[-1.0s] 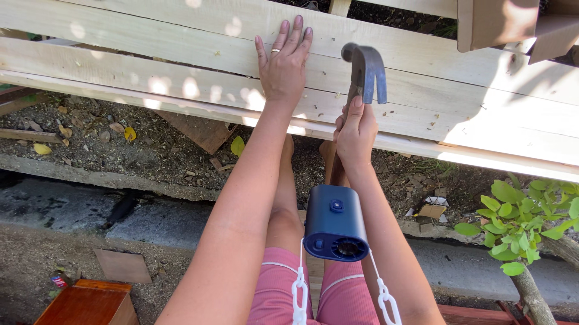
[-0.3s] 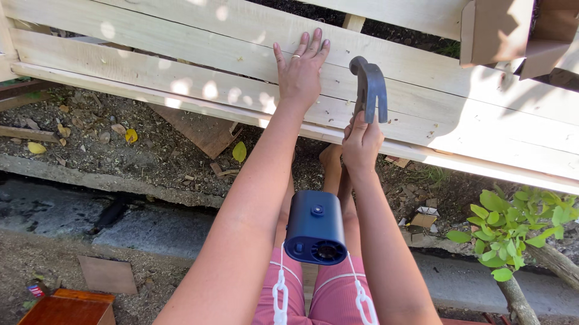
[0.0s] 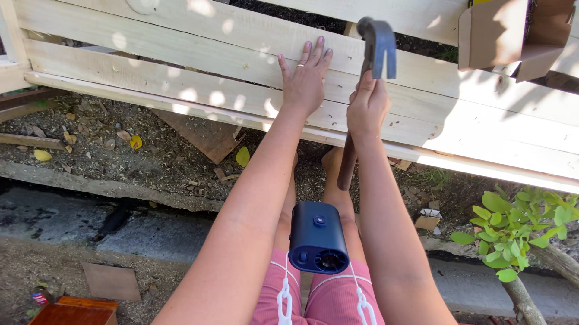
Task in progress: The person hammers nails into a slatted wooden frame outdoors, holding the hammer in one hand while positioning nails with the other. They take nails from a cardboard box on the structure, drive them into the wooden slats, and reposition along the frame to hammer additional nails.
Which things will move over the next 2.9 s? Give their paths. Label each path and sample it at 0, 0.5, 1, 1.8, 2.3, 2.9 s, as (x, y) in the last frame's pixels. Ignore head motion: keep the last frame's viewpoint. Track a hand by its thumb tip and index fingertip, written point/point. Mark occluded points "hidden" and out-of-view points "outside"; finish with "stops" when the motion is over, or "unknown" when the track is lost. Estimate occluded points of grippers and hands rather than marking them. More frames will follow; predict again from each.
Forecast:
claw hammer with brown handle: (365, 86) (361, 110) (417, 119) (486, 101) (509, 92) (447, 85)
small metal nail: hidden hidden hidden hidden (493, 58) (415, 74)
left hand: (318, 78)/(329, 48) (306, 90)/(327, 60) (382, 83)/(392, 65) (446, 39)/(448, 38) (493, 55)/(489, 50) (412, 70)/(414, 68)
right hand: (370, 71)/(358, 86) (366, 105)/(354, 111) (429, 116)/(403, 121) (477, 89)/(478, 97) (497, 78)/(498, 86) (424, 74)/(439, 77)

